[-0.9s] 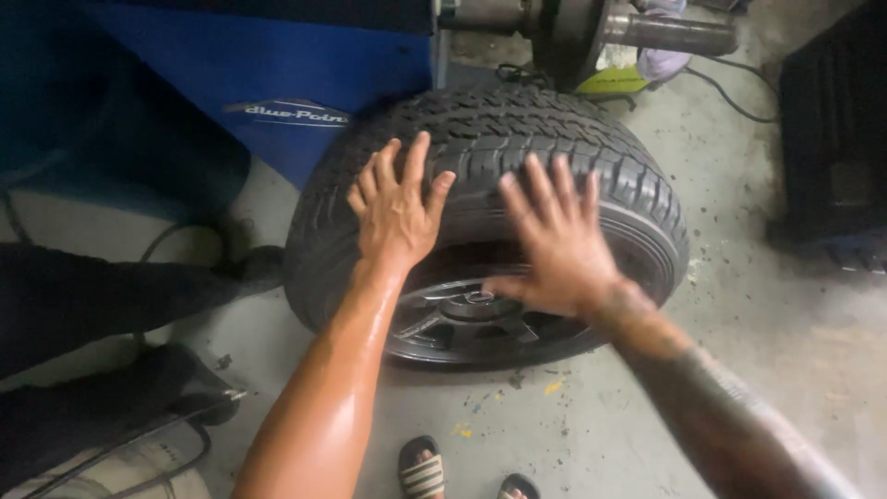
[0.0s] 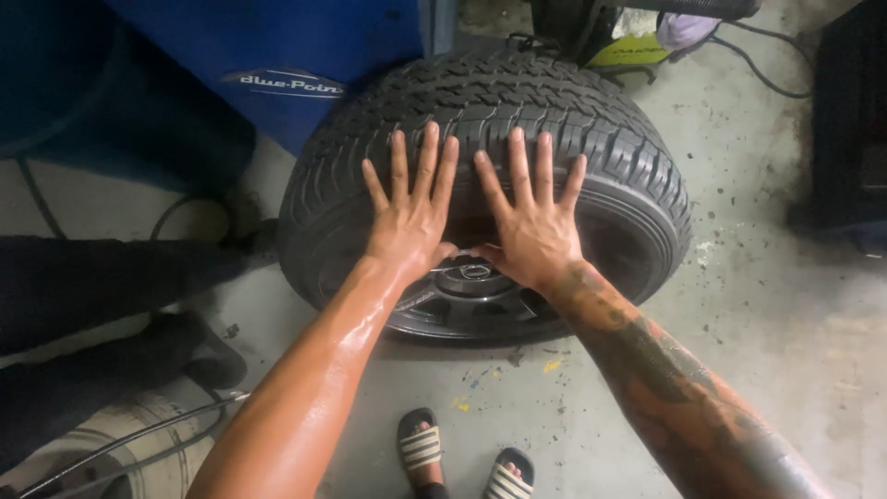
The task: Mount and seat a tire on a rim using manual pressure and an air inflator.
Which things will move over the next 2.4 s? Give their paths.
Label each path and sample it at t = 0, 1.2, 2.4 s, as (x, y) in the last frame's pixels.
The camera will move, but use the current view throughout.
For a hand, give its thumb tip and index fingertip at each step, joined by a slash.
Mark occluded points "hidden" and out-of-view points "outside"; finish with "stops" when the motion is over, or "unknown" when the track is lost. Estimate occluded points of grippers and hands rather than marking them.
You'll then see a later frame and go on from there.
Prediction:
left hand: (454, 254)/(446, 140) (447, 232)/(446, 151) (447, 230)/(444, 153)
right hand: (475, 257)/(482, 156) (474, 228)/(480, 147) (476, 216)/(479, 146)

